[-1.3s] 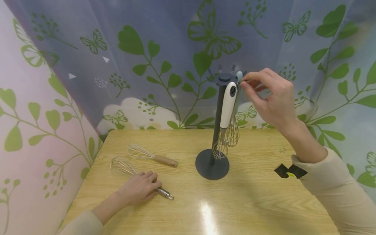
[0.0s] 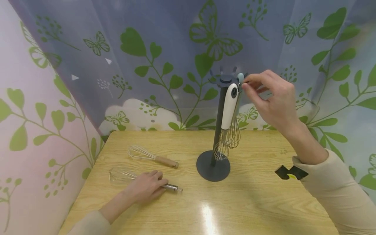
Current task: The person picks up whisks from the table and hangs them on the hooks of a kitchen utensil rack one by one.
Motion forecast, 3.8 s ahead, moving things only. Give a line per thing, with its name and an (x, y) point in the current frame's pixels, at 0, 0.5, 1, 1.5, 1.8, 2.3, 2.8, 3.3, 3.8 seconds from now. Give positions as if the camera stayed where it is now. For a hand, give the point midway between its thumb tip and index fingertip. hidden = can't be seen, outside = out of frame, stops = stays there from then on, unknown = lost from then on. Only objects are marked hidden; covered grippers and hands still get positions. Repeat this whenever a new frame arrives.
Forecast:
steel-handled whisk: (145, 181) (147, 179) (149, 177) (151, 176) (150, 177) (152, 176) (155, 174) (160, 174) (166, 171)
left hand: (167, 184) (170, 178) (172, 175) (174, 171) (173, 171) (176, 168) (176, 166) (179, 164) (183, 161)

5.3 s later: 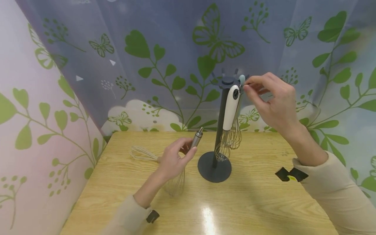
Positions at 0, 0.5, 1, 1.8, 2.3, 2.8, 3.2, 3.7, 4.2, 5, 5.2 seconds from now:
steel-handled whisk: (187, 157) (193, 152) (200, 145) (204, 136) (206, 135) (206, 131) stops
left hand: (196, 144) (200, 140) (206, 133) (210, 124) (212, 119) (212, 114) stops

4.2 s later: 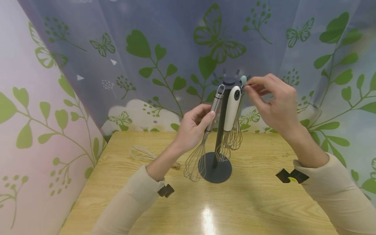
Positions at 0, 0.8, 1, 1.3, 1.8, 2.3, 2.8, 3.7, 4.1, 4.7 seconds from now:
steel-handled whisk: (207, 131) (209, 132) (210, 132) (212, 131) (213, 129) (215, 128) stops
left hand: (214, 113) (215, 115) (215, 115) (216, 114) (216, 114) (217, 113) (218, 113) (211, 123) (207, 129) (195, 138)

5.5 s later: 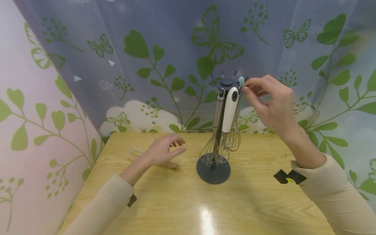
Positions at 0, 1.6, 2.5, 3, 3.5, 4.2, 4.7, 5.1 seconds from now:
wooden-handled whisk: (160, 163) (160, 163) (160, 163) (154, 158) stops
left hand: (186, 144) (178, 158) (173, 161) (171, 163) (171, 163) (173, 162) (173, 158) (174, 155)

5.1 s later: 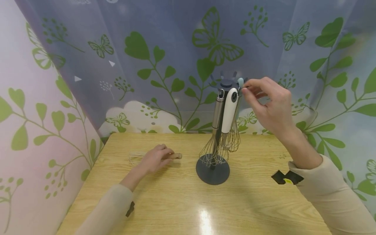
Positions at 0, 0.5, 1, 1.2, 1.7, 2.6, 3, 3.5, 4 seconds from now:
wooden-handled whisk: (157, 157) (159, 156) (161, 155) (163, 154) (169, 152) (179, 148) (183, 147) (189, 142) (191, 140)
left hand: (174, 156) (176, 152) (178, 150) (180, 149) (184, 147) (193, 143) (195, 141) (198, 135) (199, 132)

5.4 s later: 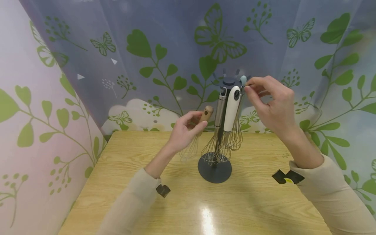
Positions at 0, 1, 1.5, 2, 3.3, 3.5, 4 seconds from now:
wooden-handled whisk: (197, 129) (199, 124) (198, 122) (197, 118) (198, 112) stops
left hand: (205, 119) (205, 111) (205, 106) (203, 101) (204, 94) stops

